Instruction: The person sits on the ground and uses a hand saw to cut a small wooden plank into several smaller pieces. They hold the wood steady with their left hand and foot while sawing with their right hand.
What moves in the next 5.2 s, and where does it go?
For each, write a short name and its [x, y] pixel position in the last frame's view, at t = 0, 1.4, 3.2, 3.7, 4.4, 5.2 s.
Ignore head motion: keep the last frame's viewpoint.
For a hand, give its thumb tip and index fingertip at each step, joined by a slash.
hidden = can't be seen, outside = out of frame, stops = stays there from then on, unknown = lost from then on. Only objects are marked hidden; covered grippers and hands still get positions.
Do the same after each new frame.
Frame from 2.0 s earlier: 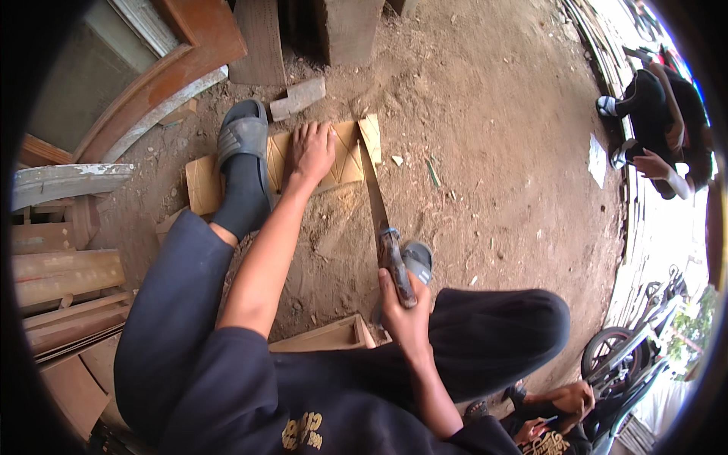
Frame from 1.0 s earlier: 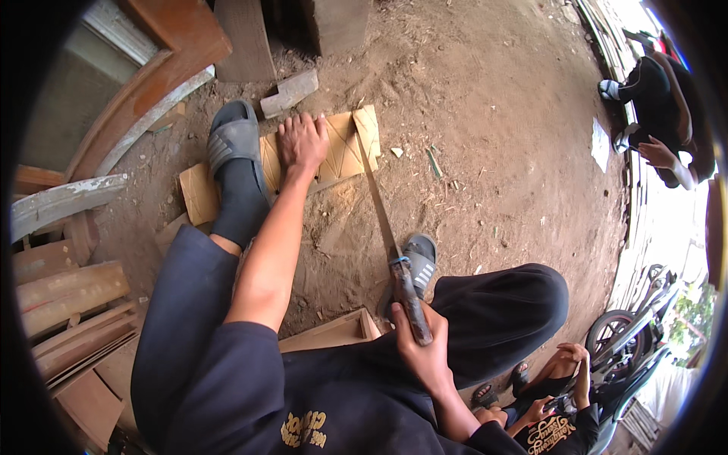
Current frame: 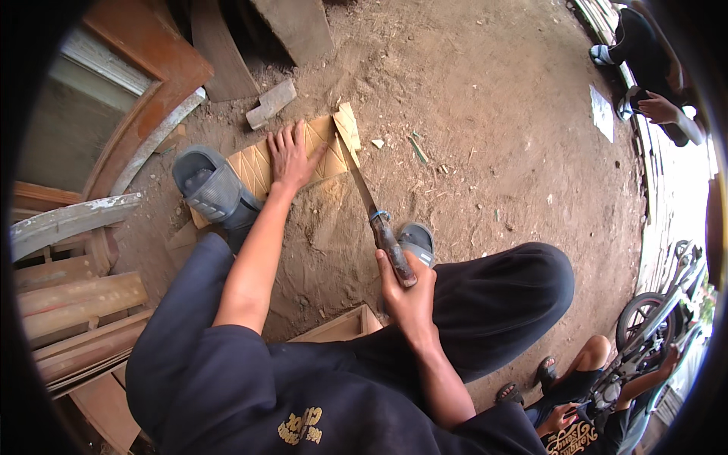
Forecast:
hand saw with dark handle: [372, 208] [356, 186] [373, 240] [381, 227] [373, 225] [372, 222]
right hand: [382, 252]/[389, 269] [363, 237]/[369, 256] [379, 293]/[383, 304] [388, 271]/[388, 283] [379, 276]/[382, 284] [384, 271]/[390, 287]

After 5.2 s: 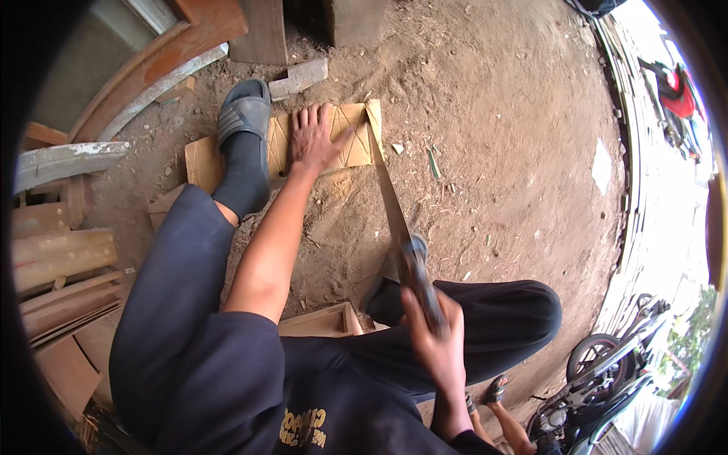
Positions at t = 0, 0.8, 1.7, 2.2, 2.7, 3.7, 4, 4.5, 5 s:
hand saw with dark handle: [402, 237] [401, 225] [401, 254] [400, 260] [399, 211] [405, 270] [396, 253] [407, 267] [395, 214]
left hand: [354, 129]/[325, 102] [348, 123]/[309, 114] [347, 129]/[310, 119] [345, 120]/[309, 115] [346, 131]/[310, 124] [349, 128]/[313, 119] stops
right hand: [407, 287]/[406, 301] [396, 275]/[400, 293] [396, 306]/[398, 317] [395, 304]/[395, 313] [393, 274]/[395, 287] [396, 310]/[395, 320] [394, 298]/[393, 302] [400, 312]/[397, 315] [395, 267]/[393, 279]

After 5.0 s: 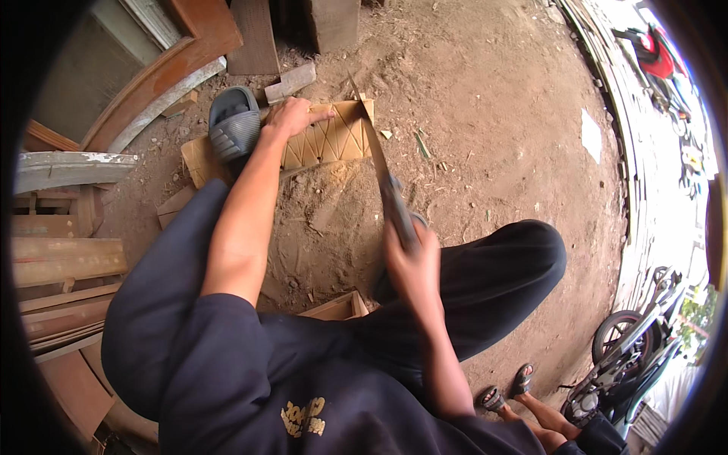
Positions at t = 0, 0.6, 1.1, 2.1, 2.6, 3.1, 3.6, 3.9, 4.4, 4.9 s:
hand saw with dark handle: [383, 173] [376, 160] [397, 216] [377, 137] [380, 178] [400, 232] [387, 195] [396, 225] [399, 223] [384, 152]
right hand: [390, 223]/[391, 237] [387, 214]/[392, 232] [401, 259]/[403, 269] [381, 200]/[384, 215] [388, 227]/[391, 243] [400, 274]/[399, 280] [389, 236]/[390, 247] [396, 262]/[393, 268] [399, 262]/[399, 273] [386, 203]/[385, 218]

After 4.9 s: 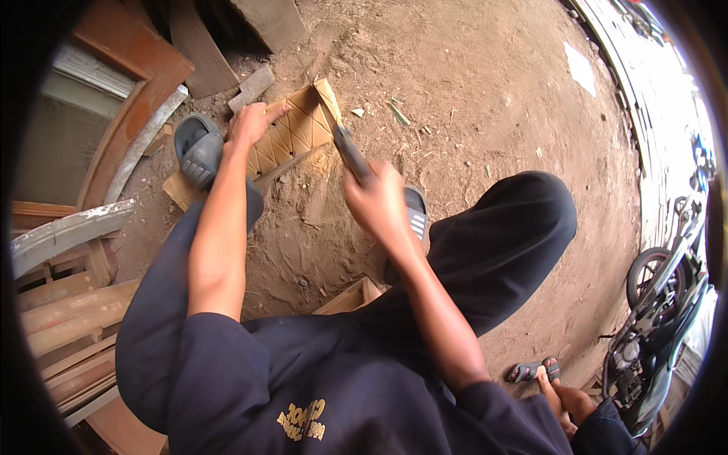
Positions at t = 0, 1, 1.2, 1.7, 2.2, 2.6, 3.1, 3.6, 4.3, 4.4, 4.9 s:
hand saw with dark handle: [338, 131] [336, 147] [356, 160] [341, 148] [374, 201] [373, 198] [342, 146] [330, 123] [413, 198] [426, 179] [416, 139]
left hand: [293, 108]/[267, 117] [289, 113]/[262, 121] [285, 106]/[260, 112] [300, 112]/[280, 92] [320, 118]/[294, 105] [326, 136]/[302, 115] [325, 132]/[307, 112] [324, 135]/[307, 116] [307, 122]/[274, 86] [311, 133]/[279, 90] [406, 451]/[376, 387]
right hand: [353, 183]/[357, 198] [356, 196]/[363, 212] [372, 210]/[379, 228] [359, 205]/[369, 221] [394, 253]/[399, 264] [383, 242]/[391, 259] [360, 186]/[366, 204] [347, 174]/[357, 191] [424, 264]/[430, 276] [436, 249]/[441, 264] [433, 187]/[434, 207]

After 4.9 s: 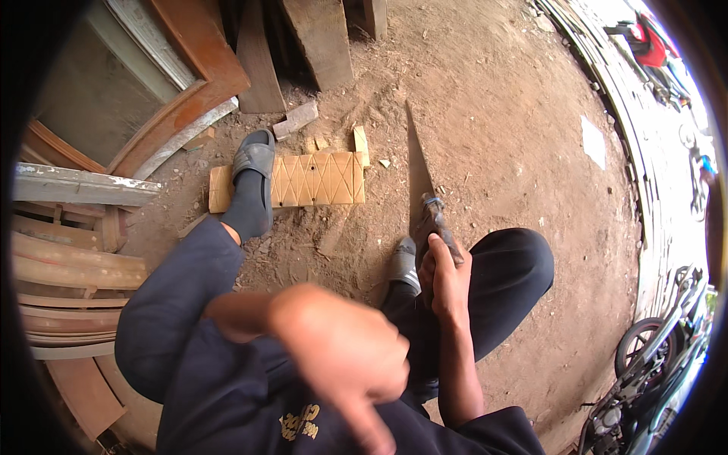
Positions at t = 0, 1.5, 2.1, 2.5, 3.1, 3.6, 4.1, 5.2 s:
hand saw with dark handle: [425, 193] [357, 174] [358, 196] [364, 228] [357, 199] [363, 205] [370, 217] [357, 176]
left hand: [371, 446]/[355, 388] [336, 199]/[324, 138] [331, 195]/[318, 138] stops
right hand: [433, 235]/[431, 252] [359, 216]/[364, 229] [359, 238]/[361, 246] [366, 264]/[367, 266] [361, 244]/[363, 249] [367, 252]/[370, 262] [374, 262]/[381, 280] [356, 216]/[367, 235]

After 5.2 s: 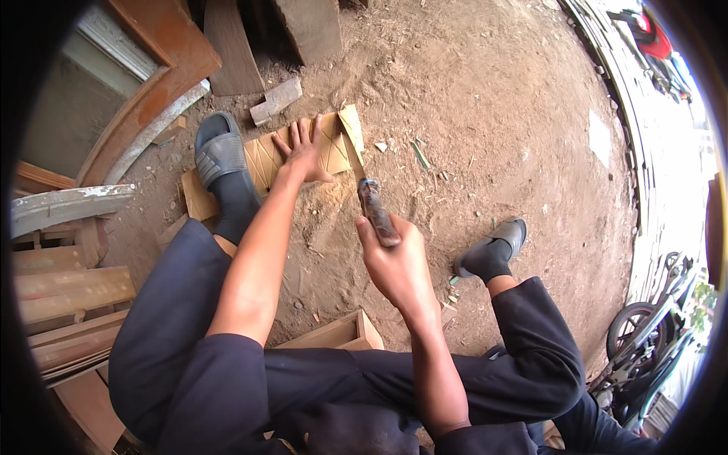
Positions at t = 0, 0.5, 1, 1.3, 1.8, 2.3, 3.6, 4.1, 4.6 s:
hand saw with dark handle: [363, 177] [453, 263] [427, 245] [438, 232] [434, 235] [410, 236] [361, 253] [345, 239] [341, 254]
light wooden plank with scored lines: hidden [273, 160] [268, 146] [265, 150] [261, 114] [260, 148] [245, 172] stops
right hand: [364, 229]/[376, 249] [451, 326]/[455, 341] [429, 312]/[429, 328] [434, 300]/[431, 315] [428, 300]/[426, 316] [407, 305]/[410, 320] [369, 321]/[385, 339] [351, 291]/[362, 311] [345, 315]/[356, 328]

